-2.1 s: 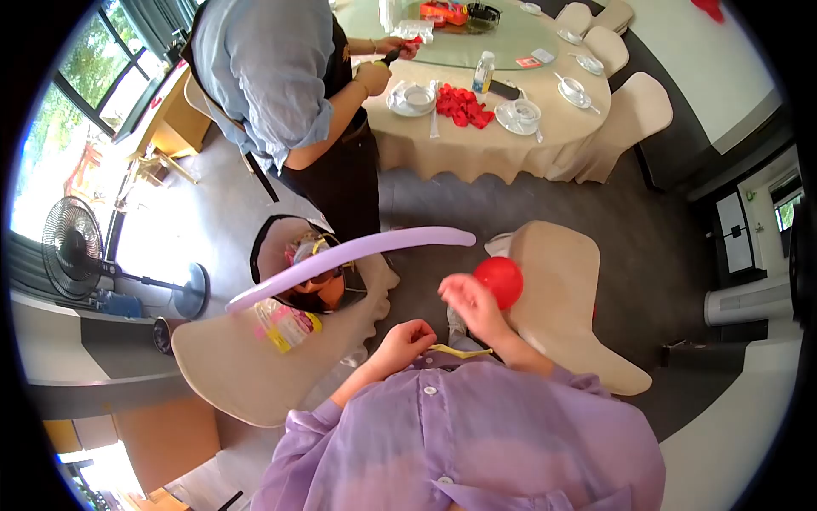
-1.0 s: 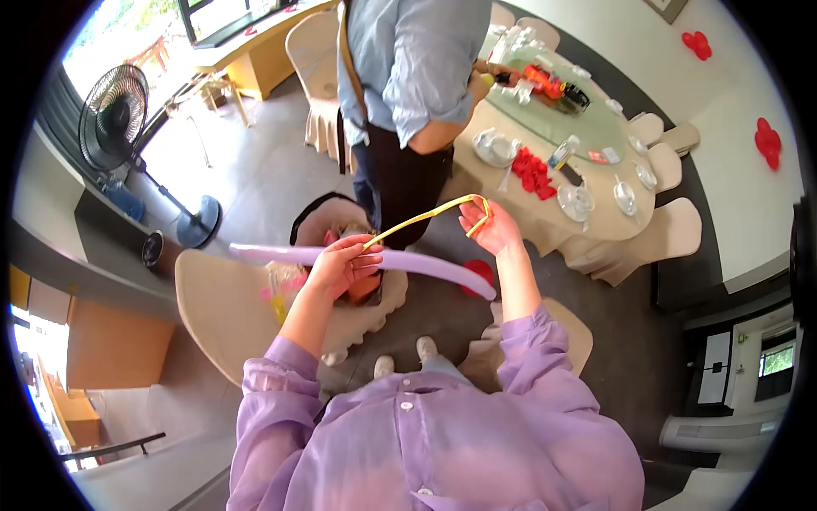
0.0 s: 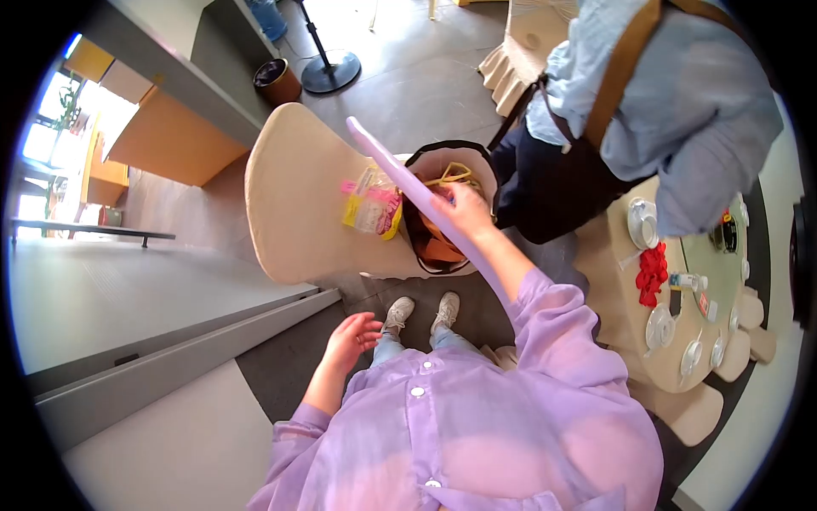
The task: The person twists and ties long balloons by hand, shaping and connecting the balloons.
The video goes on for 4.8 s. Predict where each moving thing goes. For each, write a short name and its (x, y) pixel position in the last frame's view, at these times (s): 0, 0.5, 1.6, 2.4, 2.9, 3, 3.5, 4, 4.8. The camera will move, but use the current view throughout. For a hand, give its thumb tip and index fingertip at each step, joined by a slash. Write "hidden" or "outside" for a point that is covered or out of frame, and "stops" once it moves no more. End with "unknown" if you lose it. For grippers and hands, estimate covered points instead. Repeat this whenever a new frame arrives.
long purple balloon: (437, 211) (346, 233) (503, 393) (577, 454) (548, 499) (532, 494) (500, 487) (491, 481) outside
uninflated yellow balloon: (452, 176) (403, 192) hidden hidden hidden hidden hidden hidden hidden
left hand: (359, 317)/(371, 315) (307, 172)/(329, 168) (357, 253)/(361, 267) (604, 463)/(615, 437) (547, 483)/(561, 462) (535, 479)/(544, 459) (544, 462)/(547, 453) (534, 452)/(531, 451) unknown
right hand: (433, 201)/(445, 186) (430, 338)/(435, 306) (610, 427)/(624, 430) (521, 449)/(526, 450) (581, 494)/(593, 493) (571, 487)/(580, 485) (547, 459)/(554, 462) (543, 450)/(544, 448) (638, 471)/(669, 443)

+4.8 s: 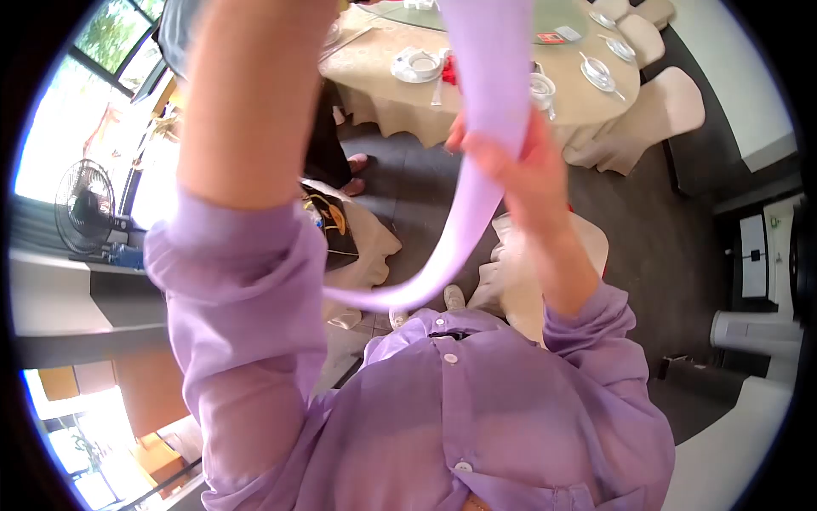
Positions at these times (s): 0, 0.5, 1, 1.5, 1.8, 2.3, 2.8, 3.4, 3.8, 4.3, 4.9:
long purple balloon: (470, 217) (466, 170) (459, 309) (364, 321) (359, 314) (397, 322) (394, 325) (401, 328) stops
right hand: (467, 147)/(471, 90) (508, 199)/(493, 149) (361, 298)/(361, 301) (353, 339)/(356, 313) (350, 329)/(349, 301) (336, 311)/(338, 304) (335, 310)/(338, 311) (337, 317)/(339, 320) (341, 312)/(345, 314) stops

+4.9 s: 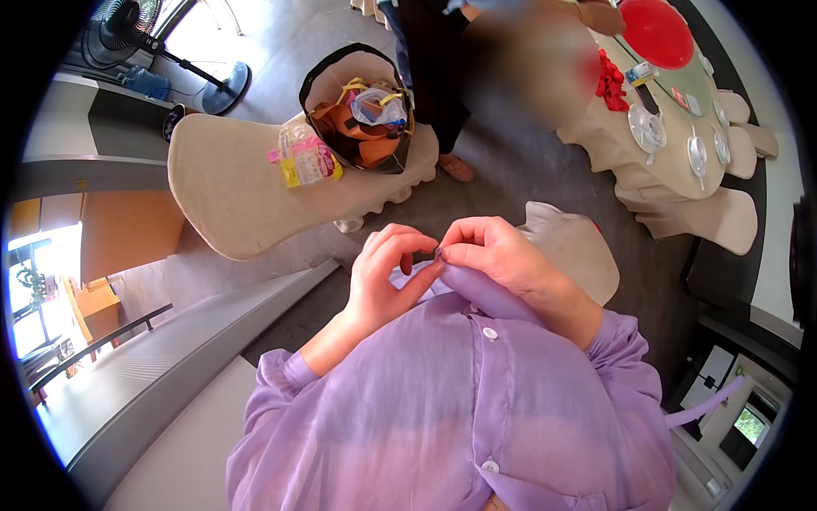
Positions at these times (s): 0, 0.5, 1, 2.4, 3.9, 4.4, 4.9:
long purple balloon: (513, 307) (509, 310) (501, 314) (462, 89) (401, 214) (442, 214) (447, 194)
left hand: (433, 263)/(431, 253) (427, 256)/(426, 247) (422, 262)/(423, 254) (413, 119)/(417, 92) (314, 113)/(334, 117) (377, 110)/(387, 119) (324, 97)/(335, 99)
right hand: (445, 252)/(444, 258) (443, 256)/(442, 262) (436, 259)/(433, 264) (432, 100)/(469, 28) (420, 248)/(435, 223) (463, 256)/(478, 231) (511, 249)/(518, 221)

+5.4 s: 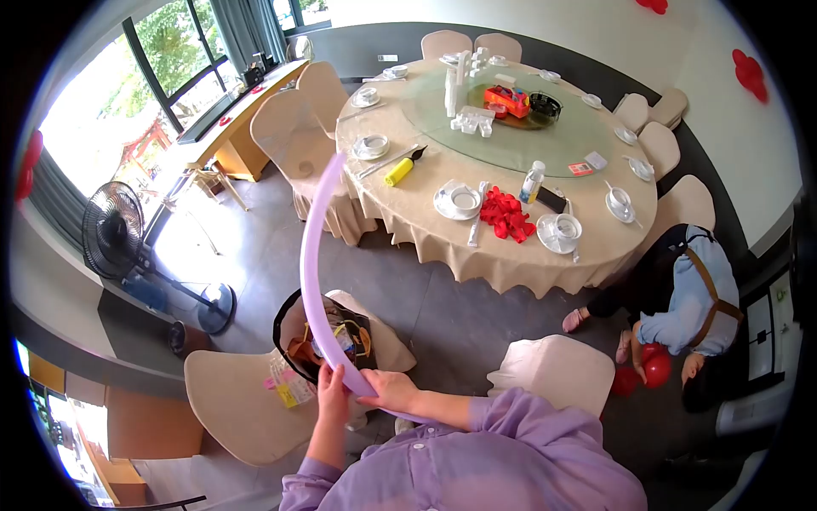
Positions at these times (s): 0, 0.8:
long purple balloon: (334, 359) (235, 372)
left hand: (339, 364)/(336, 356) (233, 358)/(221, 353)
right hand: (359, 400)/(365, 373) (404, 391)/(408, 383)

